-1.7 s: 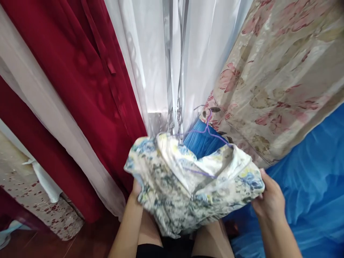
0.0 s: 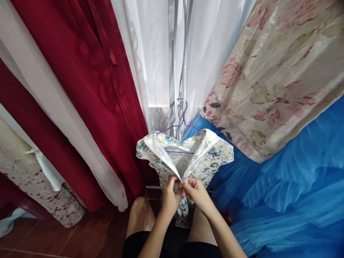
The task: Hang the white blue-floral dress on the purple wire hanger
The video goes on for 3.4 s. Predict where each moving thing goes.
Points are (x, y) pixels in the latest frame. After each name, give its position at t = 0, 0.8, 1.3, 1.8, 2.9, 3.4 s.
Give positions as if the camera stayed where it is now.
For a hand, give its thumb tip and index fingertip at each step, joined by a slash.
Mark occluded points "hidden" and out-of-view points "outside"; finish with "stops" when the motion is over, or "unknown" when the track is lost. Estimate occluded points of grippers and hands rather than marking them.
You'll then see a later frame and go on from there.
white blue-floral dress: (184, 163) (181, 168) (180, 160) (190, 166) (198, 203) (166, 174)
left hand: (181, 184)/(180, 182) (172, 160)/(175, 155) (147, 125)/(150, 125) (159, 154)/(158, 153) (189, 201)/(186, 199) (142, 148)/(140, 150)
right hand: (180, 181)/(182, 189) (192, 143)/(191, 149) (184, 152)/(188, 160) (194, 167)/(197, 174) (199, 186)/(198, 188) (194, 147)/(193, 137)

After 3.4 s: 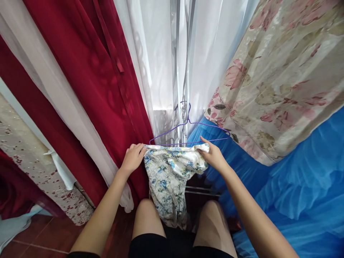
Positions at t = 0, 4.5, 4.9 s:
white blue-floral dress: (171, 176) (170, 169) (170, 168)
left hand: (148, 150)/(146, 152) (172, 188)/(169, 180) (177, 195)/(174, 189)
right hand: (199, 150)/(198, 140) (184, 190)/(192, 198) (180, 195)/(187, 201)

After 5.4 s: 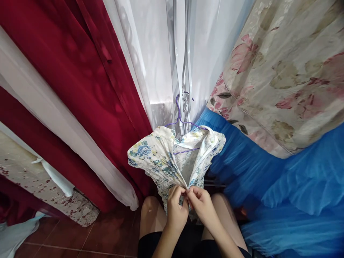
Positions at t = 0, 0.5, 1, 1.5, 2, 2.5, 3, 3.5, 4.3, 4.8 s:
white blue-floral dress: (175, 165) (180, 165) (186, 170) (194, 157) (193, 194) (203, 213) (213, 205) (216, 194) (183, 164) (186, 165)
left hand: (186, 194)/(188, 199) (188, 196)/(187, 201) (182, 142)/(186, 141) (140, 141)/(141, 143) unknown
right hand: (186, 190)/(191, 203) (188, 137)/(184, 147) (185, 145)/(185, 155) (180, 167)/(183, 175) (197, 192)/(198, 186) (200, 192)/(194, 194) (222, 186)/(217, 188) (236, 140)/(238, 149) (208, 138)/(208, 141) (208, 138)/(202, 140)

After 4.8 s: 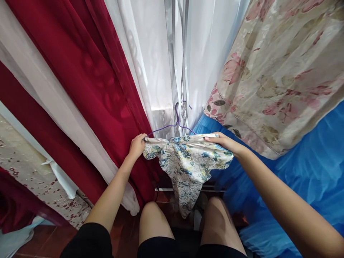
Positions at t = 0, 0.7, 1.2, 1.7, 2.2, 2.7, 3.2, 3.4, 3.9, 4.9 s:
white blue-floral dress: (185, 166) (191, 163) (143, 216) (194, 175) (186, 177) (185, 170) (193, 163) (191, 163) (190, 170) (198, 176)
purple wire hanger: (178, 131) (178, 128) (139, 172) (210, 134) (188, 138) (189, 136) stops
left hand: (143, 141)/(149, 138) (158, 131)/(158, 130) (163, 135)/(178, 148) unknown
right hand: (204, 140)/(199, 142) (229, 128)/(226, 128) (201, 161)/(195, 153) (259, 152)/(256, 159) (242, 154)/(244, 152) (187, 181)/(192, 191) (195, 174)/(200, 186) (192, 147)/(197, 160) (194, 145)/(193, 152) (204, 183)/(210, 193)

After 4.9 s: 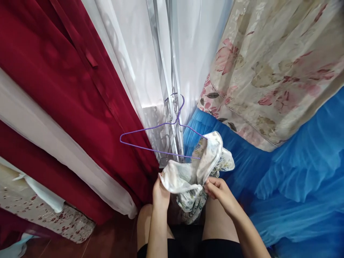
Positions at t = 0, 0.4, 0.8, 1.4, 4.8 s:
white blue-floral dress: (195, 176) (206, 203) (208, 207) (170, 179) (169, 176)
right hand: (201, 182)/(209, 192) (197, 194)/(198, 199) (217, 190)/(232, 199) (188, 161)/(185, 164) (198, 192)/(197, 198)

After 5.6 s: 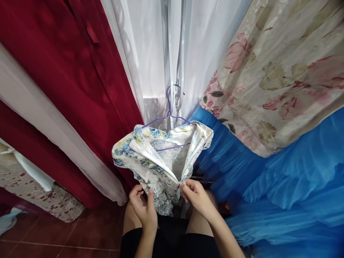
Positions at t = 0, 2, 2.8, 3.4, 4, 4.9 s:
white blue-floral dress: (161, 166) (183, 166) (205, 191) (178, 177) (173, 161) (178, 168)
purple wire hanger: (171, 130) (171, 130) (171, 130) (171, 130) (167, 129) (148, 128)
right hand: (179, 182)/(185, 194) (179, 173)/(185, 181) (218, 156)/(226, 161) (197, 131)/(190, 126) (203, 141)/(197, 133) (217, 146)/(196, 137)

